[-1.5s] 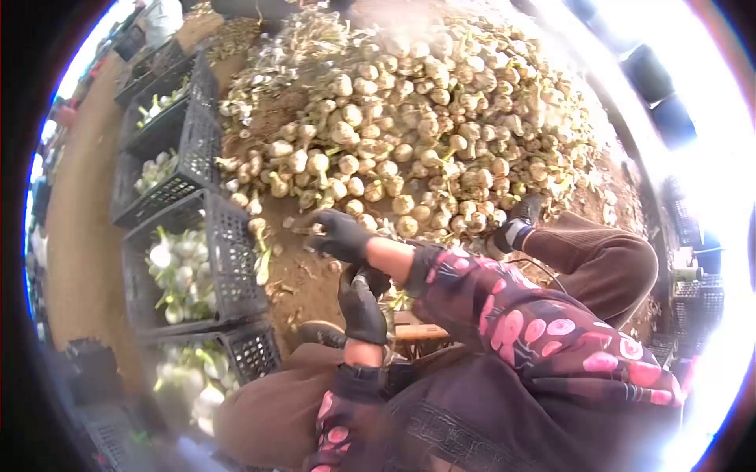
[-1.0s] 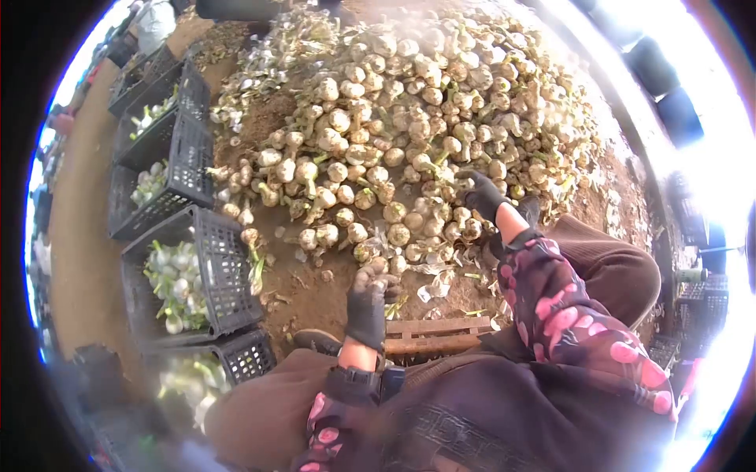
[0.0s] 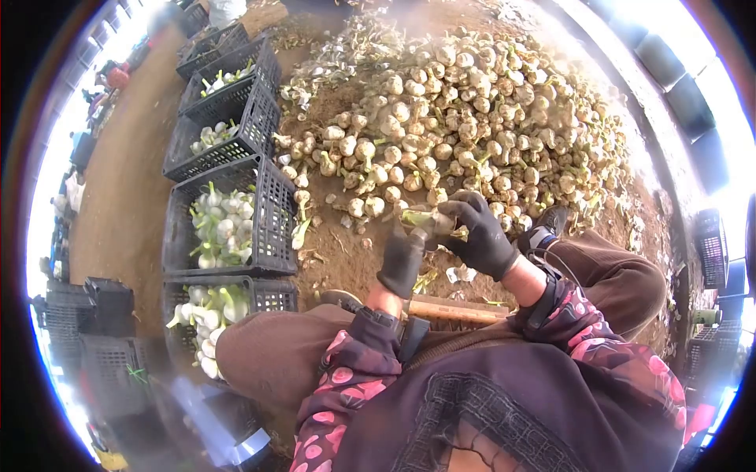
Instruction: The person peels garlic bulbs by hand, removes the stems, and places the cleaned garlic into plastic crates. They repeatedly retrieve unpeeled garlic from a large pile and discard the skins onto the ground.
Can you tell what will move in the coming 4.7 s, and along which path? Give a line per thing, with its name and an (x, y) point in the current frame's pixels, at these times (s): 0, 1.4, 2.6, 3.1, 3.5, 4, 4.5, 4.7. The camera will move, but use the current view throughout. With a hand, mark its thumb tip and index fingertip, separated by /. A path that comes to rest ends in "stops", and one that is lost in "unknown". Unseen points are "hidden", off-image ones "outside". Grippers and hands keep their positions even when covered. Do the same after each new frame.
garlic bulb with short stem: (438, 222) (429, 225) (331, 197) hidden hidden hidden hidden hidden
garlic bulb with green stem: hidden hidden hidden (367, 168) (373, 222) (404, 223) stops
left hand: (431, 224)/(436, 212) (438, 241)/(417, 207) (390, 249)/(369, 234) (372, 240)/(361, 225) (384, 232)/(365, 210) (394, 221)/(392, 217) (385, 230)/(383, 218) (384, 221)/(384, 213)
right hand: (446, 237)/(444, 205) (439, 230)/(445, 221) (326, 204)/(320, 180) (369, 182)/(372, 175) (388, 217)/(387, 213) (409, 241)/(394, 199) (395, 245)/(391, 201) (398, 246)/(394, 197)

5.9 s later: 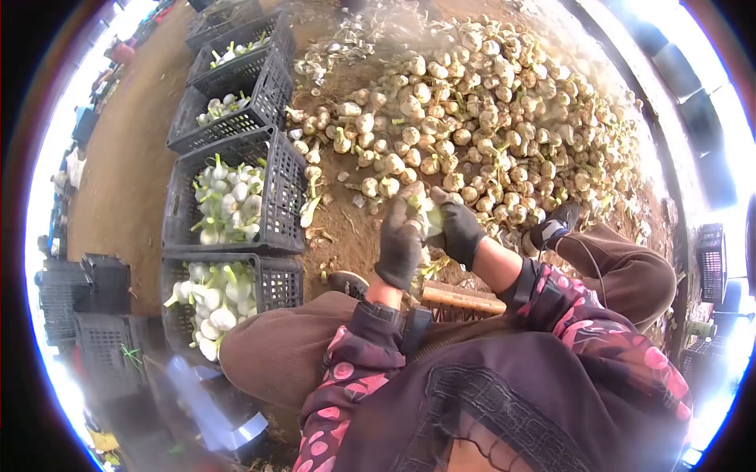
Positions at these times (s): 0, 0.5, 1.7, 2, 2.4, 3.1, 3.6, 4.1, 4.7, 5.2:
garlic bulb with green stem: (429, 217) (441, 225) (421, 215) (409, 223) (402, 224) (387, 226) (215, 291) stops
large garlic bulb with long stem: hidden hidden hidden hidden hidden hidden hidden (360, 129) (392, 215) (401, 221)
left hand: (411, 216)/(418, 187) (412, 240)/(410, 234) (411, 242)/(410, 198) (409, 252)/(419, 218) (410, 240)/(409, 224) (406, 235)/(405, 232) (384, 232)/(387, 229) (388, 217)/(388, 209) (376, 211)/(389, 216) (381, 210)/(384, 201)
right hand: (437, 192)/(423, 192) (441, 206)/(430, 213) (433, 180)/(431, 183) (413, 187)/(415, 183) (391, 211)/(398, 200) (369, 238)/(361, 229) (318, 214)/(318, 204) (361, 141)/(364, 120) (394, 232)/(380, 200) (394, 239)/(394, 204)

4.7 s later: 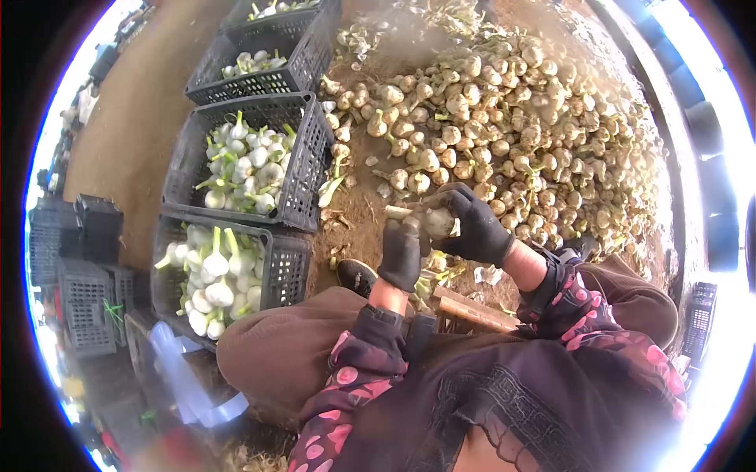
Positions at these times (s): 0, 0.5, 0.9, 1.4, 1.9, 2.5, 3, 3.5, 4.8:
large garlic bulb with long stem: (437, 222) (447, 229) (446, 229) (458, 209) (447, 230) (468, 226) (459, 227) (467, 247) (473, 228)
left hand: (420, 213)/(431, 221) (428, 215)/(430, 205) (430, 227)/(429, 211) (412, 214)/(416, 208) (422, 220)/(405, 201) (450, 227)/(456, 218) (433, 232)/(449, 227) (440, 236)/(434, 235) (483, 262)/(503, 236)
right hand: (436, 241)/(431, 205) (440, 251)/(449, 214) (442, 251)/(446, 216) (455, 234)/(469, 191) (451, 251)/(452, 229) (466, 252)/(478, 209) (471, 235)/(471, 212) (496, 225)/(472, 227) (492, 212)/(488, 211)

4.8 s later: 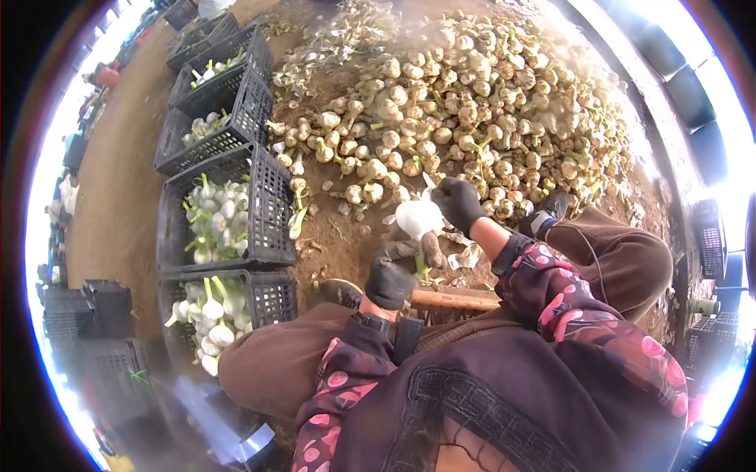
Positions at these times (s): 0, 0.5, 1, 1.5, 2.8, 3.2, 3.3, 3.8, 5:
large garlic bulb with long stem: (418, 218) (361, 208) (221, 336) stops
garlic bulb with green stem: hidden hidden hidden (395, 152) (405, 217) (407, 214) (410, 219) (414, 213) (409, 217)
left hand: (412, 247)/(428, 217) (381, 239)/(375, 236) (402, 251)/(403, 240) (384, 230)/(371, 211) (390, 224)/(386, 205) (388, 229)/(382, 196) (394, 229)/(392, 199) (401, 248)/(383, 228) (404, 256)/(396, 205)
right hand: (436, 199)/(433, 198) (350, 222)/(347, 199) (310, 214)/(303, 201) (406, 154)/(412, 151) (408, 232)/(392, 200) (418, 198)/(404, 203) (414, 196)/(403, 204) (422, 202)/(410, 194) (417, 196)/(422, 196)

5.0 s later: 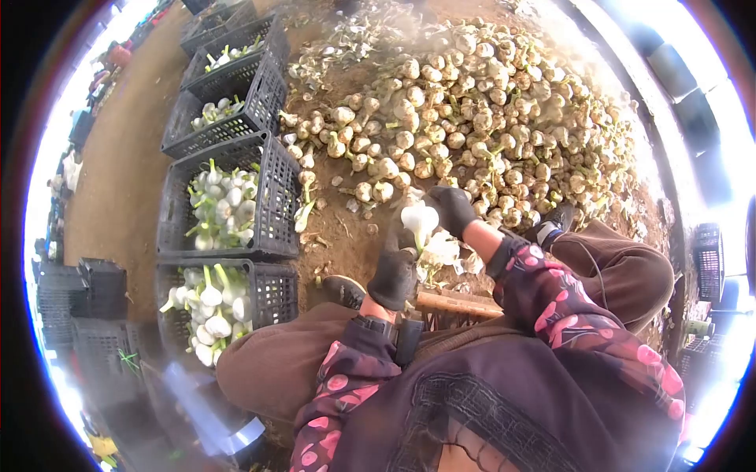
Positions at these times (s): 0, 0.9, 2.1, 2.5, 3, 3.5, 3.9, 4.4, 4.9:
garlic bulb with green stem: (419, 218) (220, 215) hidden hidden hidden hidden hidden hidden hidden
garlic bulb with green stem: hidden (364, 121) (399, 217) (400, 218) (402, 218) (410, 220) (414, 231) (420, 244) (413, 226)
left hand: (416, 257)/(412, 204) (409, 242)/(399, 242) (389, 211)/(400, 211) (389, 218)/(390, 203) (388, 219)/(391, 207) (399, 227)/(395, 193) (397, 233)/(408, 218) (413, 254)/(410, 245) (413, 238)/(401, 211)
right hand: (430, 198)/(435, 199) (357, 126)/(360, 109) (404, 238)/(397, 197) (401, 238)/(399, 199) (407, 238)/(404, 195) (420, 206)/(414, 205) (420, 203)/(402, 214) (430, 210)/(408, 219) (418, 216)/(409, 212)

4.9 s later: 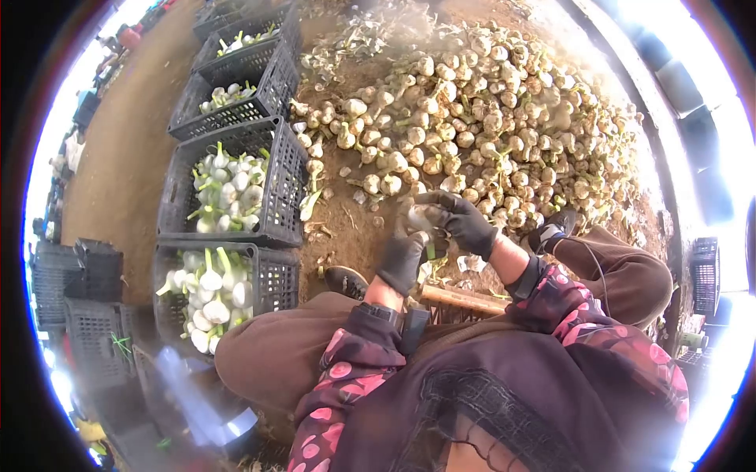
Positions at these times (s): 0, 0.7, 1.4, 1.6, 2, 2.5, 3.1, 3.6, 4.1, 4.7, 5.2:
garlic bulb with green stem: (424, 218) (424, 220) (410, 219) (401, 191) hidden hidden hidden hidden hidden hidden hidden
dirty brown garlic bulb: hidden hidden hidden hidden hidden (453, 202) (453, 202) (468, 205) (478, 216) (478, 218) (493, 218)
left hand: (422, 231)/(412, 204) (430, 242)/(419, 203) (416, 236)/(393, 191) (404, 233)/(387, 212) (428, 246)/(428, 235) (462, 268)/(470, 261) (480, 278)/(482, 274) (453, 215)/(455, 204) (465, 214)/(471, 204) (467, 211)/(463, 213) (479, 208)/(473, 186)
right hand: (432, 208)/(422, 203) (439, 207)/(444, 209) (413, 211)/(402, 202) (390, 189)/(388, 184) (380, 150)/(387, 148) (397, 255)/(395, 254) (442, 238)/(437, 226) (468, 204)/(464, 199) (482, 234)/(489, 199) (487, 233)/(493, 198) (505, 226)/(512, 199)

